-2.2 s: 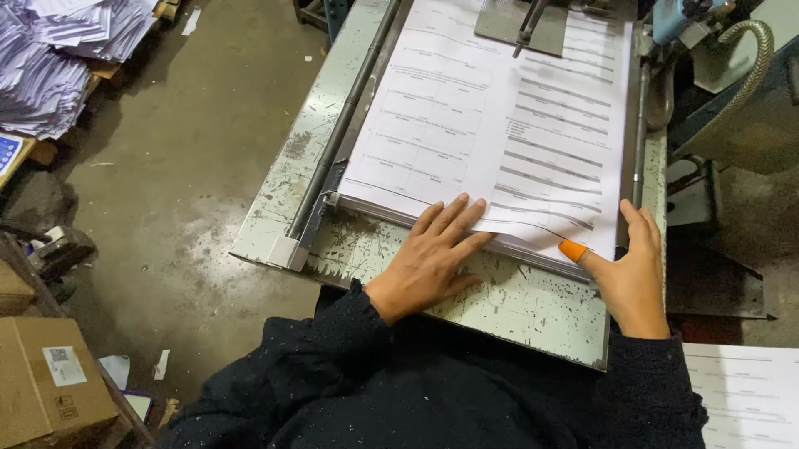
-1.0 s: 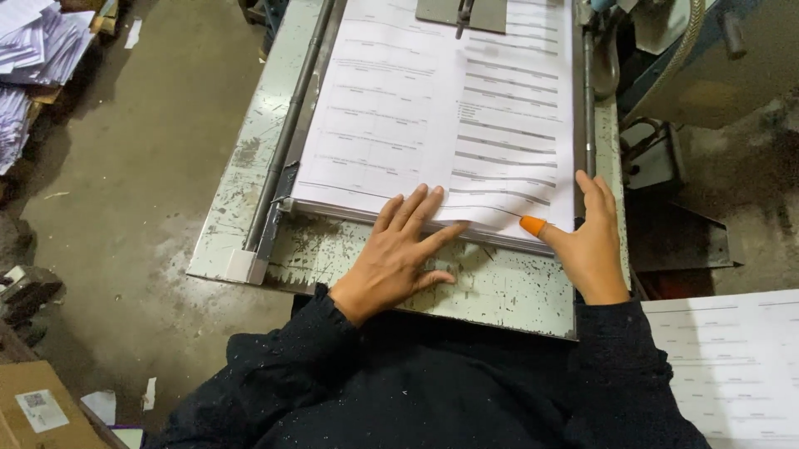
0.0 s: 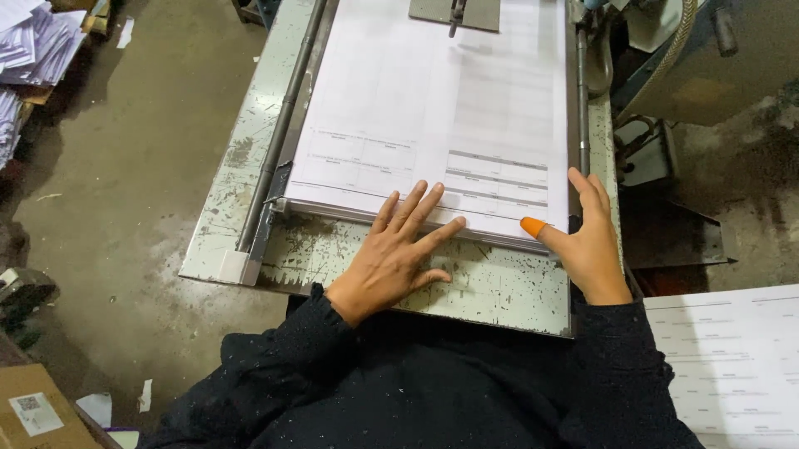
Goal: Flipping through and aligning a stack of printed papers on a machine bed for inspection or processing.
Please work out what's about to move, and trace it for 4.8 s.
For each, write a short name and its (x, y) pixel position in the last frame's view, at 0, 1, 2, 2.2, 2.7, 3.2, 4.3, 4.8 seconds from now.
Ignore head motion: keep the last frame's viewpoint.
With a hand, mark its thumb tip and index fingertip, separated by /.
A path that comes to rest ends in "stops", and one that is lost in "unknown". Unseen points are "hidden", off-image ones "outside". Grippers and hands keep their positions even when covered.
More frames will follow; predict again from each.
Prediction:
left hand: (455, 284)/(467, 218) (458, 291)/(470, 220) (458, 294)/(474, 226) (458, 296)/(475, 227) (460, 290)/(471, 221) (461, 295)/(472, 223) (473, 284)/(481, 219) (474, 288)/(484, 223)
right hand: (525, 224)/(574, 170) (518, 226)/(573, 172) (521, 221)/(576, 169) (519, 218)/(577, 171) (522, 224)/(572, 171) (519, 216)/(577, 171) (554, 226)/(596, 173) (546, 226)/(596, 174)

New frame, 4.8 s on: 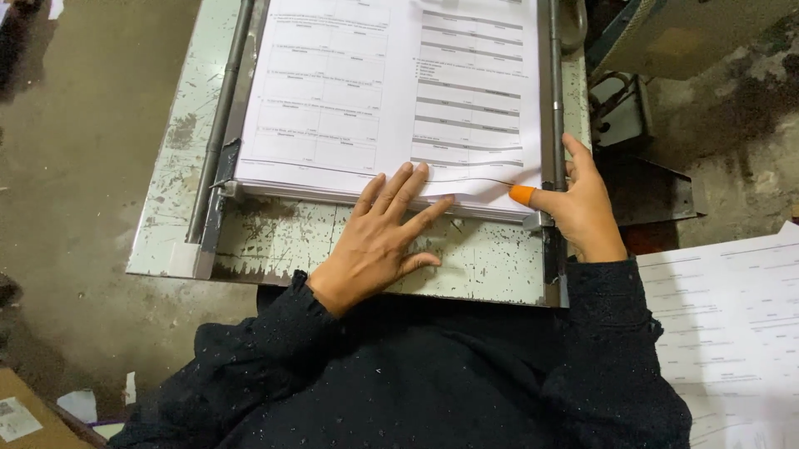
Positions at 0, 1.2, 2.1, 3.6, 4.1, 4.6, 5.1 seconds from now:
right hand: (519, 196)/(570, 137) (513, 185)/(568, 140) (507, 185)/(568, 140) (505, 195)/(565, 137) (498, 182)/(551, 134) (502, 192)/(554, 137) (495, 181)/(548, 136)

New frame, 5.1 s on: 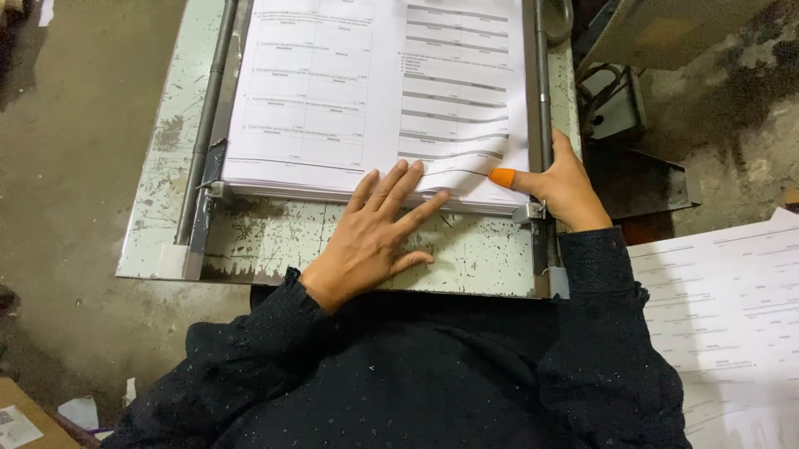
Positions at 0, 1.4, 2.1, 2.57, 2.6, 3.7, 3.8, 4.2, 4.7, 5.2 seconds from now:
right hand: (480, 174)/(533, 127) (478, 162)/(539, 117) (485, 173)/(540, 125) (496, 179)/(536, 123) (494, 178)/(535, 122) (482, 178)/(534, 121) (485, 175)/(534, 121) (512, 186)/(550, 132) (484, 177)/(533, 123) (487, 186)/(542, 127)

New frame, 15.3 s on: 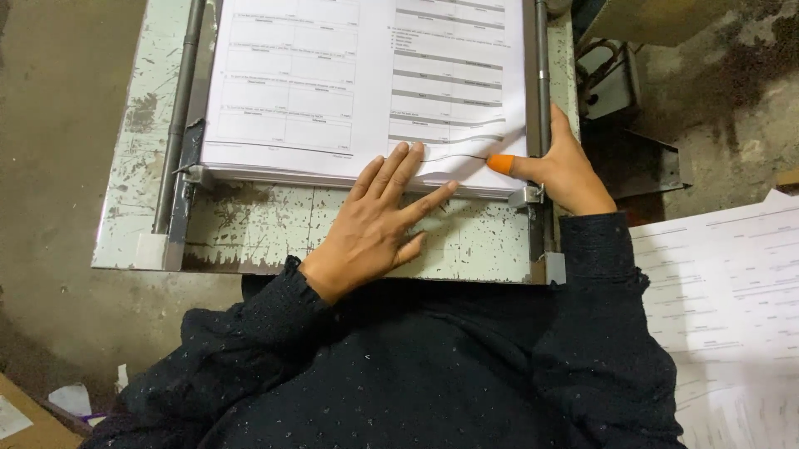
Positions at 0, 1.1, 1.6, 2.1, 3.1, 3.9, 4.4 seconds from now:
stack of printed paper sheets: (371, 72) (371, 73) (371, 75) (369, 74) (366, 50) (359, 53) (357, 49)
left hand: (428, 233)/(457, 183) (426, 232)/(455, 180) (427, 231)/(453, 180) (426, 232)/(453, 179) (419, 237)/(447, 181) (430, 239)/(440, 181) (431, 239)/(439, 180)
right hand: (478, 162)/(538, 96) (491, 172)/(552, 102) (486, 170)/(547, 101) (484, 166)/(545, 103) (550, 139)/(558, 108) (551, 141)/(551, 113) (554, 140)/(553, 115)

